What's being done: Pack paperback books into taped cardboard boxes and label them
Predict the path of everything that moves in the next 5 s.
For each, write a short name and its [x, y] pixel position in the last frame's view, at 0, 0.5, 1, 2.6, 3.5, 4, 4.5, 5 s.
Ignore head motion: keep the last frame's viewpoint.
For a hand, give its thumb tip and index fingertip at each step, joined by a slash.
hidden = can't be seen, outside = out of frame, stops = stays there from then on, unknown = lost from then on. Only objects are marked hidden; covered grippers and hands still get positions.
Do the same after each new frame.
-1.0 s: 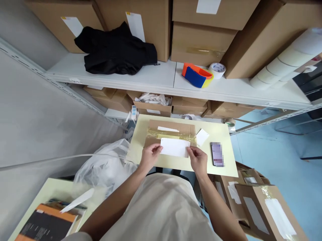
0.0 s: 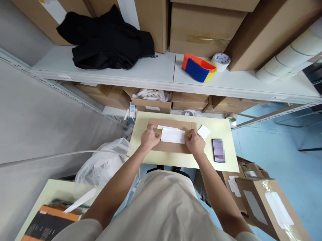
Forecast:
white adhesive label: [173, 135] [172, 136] [172, 134] [240, 162] outside hidden hidden hidden
taped cardboard box: [172, 136] [172, 136] [172, 136] [233, 159] [320, 230] hidden hidden hidden
left hand: [160, 134]/[157, 128] [162, 152]/[169, 140] [160, 155]/[167, 141] [221, 142]/[210, 126] [224, 170]/[220, 165] [130, 193]/[132, 190] [81, 240]/[87, 235] outside
right hand: [186, 136]/[188, 132] [181, 150]/[178, 139] [179, 151]/[178, 141] [264, 187]/[276, 181] [269, 199]/[269, 191] [158, 178]/[156, 170] [110, 203]/[107, 201] [96, 233]/[91, 237]

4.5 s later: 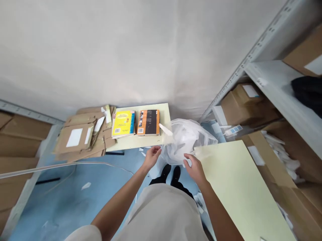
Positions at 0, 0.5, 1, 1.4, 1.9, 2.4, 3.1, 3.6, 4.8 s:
black and orange paperback: [148, 123] [148, 123] [148, 123] [148, 123] [148, 123] [148, 123] [147, 129] [145, 119] [258, 214]
left hand: [162, 150]/[161, 150] [140, 156]/[139, 153] [123, 140]/[119, 130] [122, 141]/[124, 131] [118, 141]/[122, 136] [119, 141]/[123, 138] [140, 143]/[143, 137] [130, 125]/[134, 123] [234, 188]/[231, 187]
right hand: [186, 161]/[183, 156] [162, 155]/[158, 152] [136, 141]/[129, 131] [131, 134]/[127, 130] [130, 139]/[126, 135] [130, 141]/[126, 135] [148, 142]/[147, 138] [157, 133]/[164, 124] outside

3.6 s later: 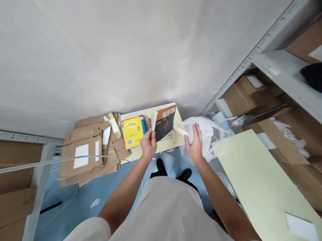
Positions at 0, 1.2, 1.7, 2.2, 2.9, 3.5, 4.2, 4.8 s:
black and orange paperback: [165, 123] [296, 194] [302, 197] outside outside [314, 201] outside outside
left hand: [156, 132]/[157, 129] [270, 175]/[263, 175] [278, 175]/[269, 173] [308, 192]/[297, 202] [303, 185]/[286, 181] [293, 185]/[278, 181] [302, 194]/[291, 188] [319, 185]/[311, 182]
right hand: [186, 136]/[192, 125] outside outside outside outside outside outside outside

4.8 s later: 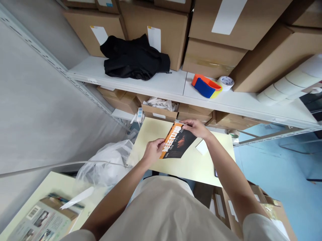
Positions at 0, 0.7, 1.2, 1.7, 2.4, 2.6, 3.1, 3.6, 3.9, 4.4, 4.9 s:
black and orange paperback: [178, 141] [171, 142] [159, 140] [152, 130] stops
orange and blue tape dispenser: [207, 86] [207, 86] [207, 86] [207, 86] [207, 86] [208, 87] [214, 102] [197, 156] [196, 159] stops
left hand: [166, 144]/[167, 141] [158, 145]/[158, 139] [147, 146]/[149, 138] [142, 134]/[144, 129] [171, 124]/[173, 120] [202, 96]/[199, 94] [217, 113]/[208, 103] [194, 162]/[194, 154] [194, 165]/[192, 159] [191, 165]/[189, 161] [154, 172]/[154, 168]
right hand: [183, 128]/[181, 124] [184, 149]/[182, 145] [169, 145]/[170, 142] [158, 134]/[157, 133] [196, 112]/[201, 110] [222, 84]/[223, 84] [221, 113]/[229, 106] [202, 164]/[204, 158] [201, 167]/[202, 160] [203, 166]/[207, 160] [183, 162]/[182, 155]

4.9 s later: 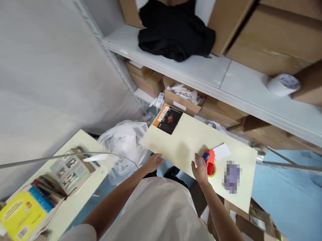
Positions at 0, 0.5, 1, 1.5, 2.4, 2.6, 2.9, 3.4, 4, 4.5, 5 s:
black and orange paperback: [168, 118] [168, 118] [168, 118] [168, 118] [168, 118] [168, 118] [168, 118] [168, 118] [168, 118] [168, 118] [186, 128]
white foam wrapping sheet: hidden [123, 138] [120, 136] [104, 136] [164, 143] [175, 148] [171, 154] [156, 140] [149, 137] [154, 139] [154, 139]
left hand: [162, 161]/[162, 156] [122, 142]/[123, 138] [112, 135]/[109, 130] [103, 130]/[90, 119] [139, 121]/[140, 120] [146, 114]/[146, 115] [136, 118]/[133, 109] [151, 128]/[153, 118] [162, 151]/[162, 143] [159, 123]/[159, 120] [168, 133]/[171, 127]
right hand: [193, 162]/[194, 154] [127, 144]/[126, 140] [118, 142]/[121, 141] [117, 147]/[119, 140] [184, 159]/[199, 160] [205, 160]/[217, 162] [216, 170]/[215, 167] [182, 149]/[185, 144] [178, 150]/[181, 144] [169, 127]/[173, 125] [191, 139]/[194, 136]

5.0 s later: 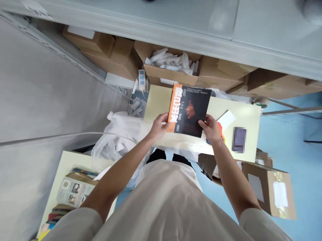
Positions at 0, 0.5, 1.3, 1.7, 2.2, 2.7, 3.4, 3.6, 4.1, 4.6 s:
black and orange paperback: [189, 110] [185, 138] [194, 137] [209, 134] [188, 126] [188, 126] [181, 129] [179, 129] [181, 130] [201, 134]
white foam wrapping sheet: [151, 131] [151, 131] [164, 132] [168, 127] [164, 121] [166, 123] [162, 127] [160, 126] [162, 127] [177, 123]
left hand: [168, 122]/[169, 115] [171, 145]/[174, 136] [184, 146]/[188, 135] [204, 137]/[205, 131] [174, 125]/[173, 118] [175, 130]/[175, 122] [173, 130]/[177, 129] [169, 128]/[170, 128] [172, 138]/[171, 128] unknown
right hand: [197, 121]/[198, 116] [193, 146]/[194, 141] [203, 142]/[205, 144] [203, 137]/[209, 136] [187, 127]/[183, 126] [193, 137]/[194, 132] [176, 137]/[180, 128] [167, 136]/[171, 128] [188, 137]/[189, 134] [197, 140]/[202, 134]

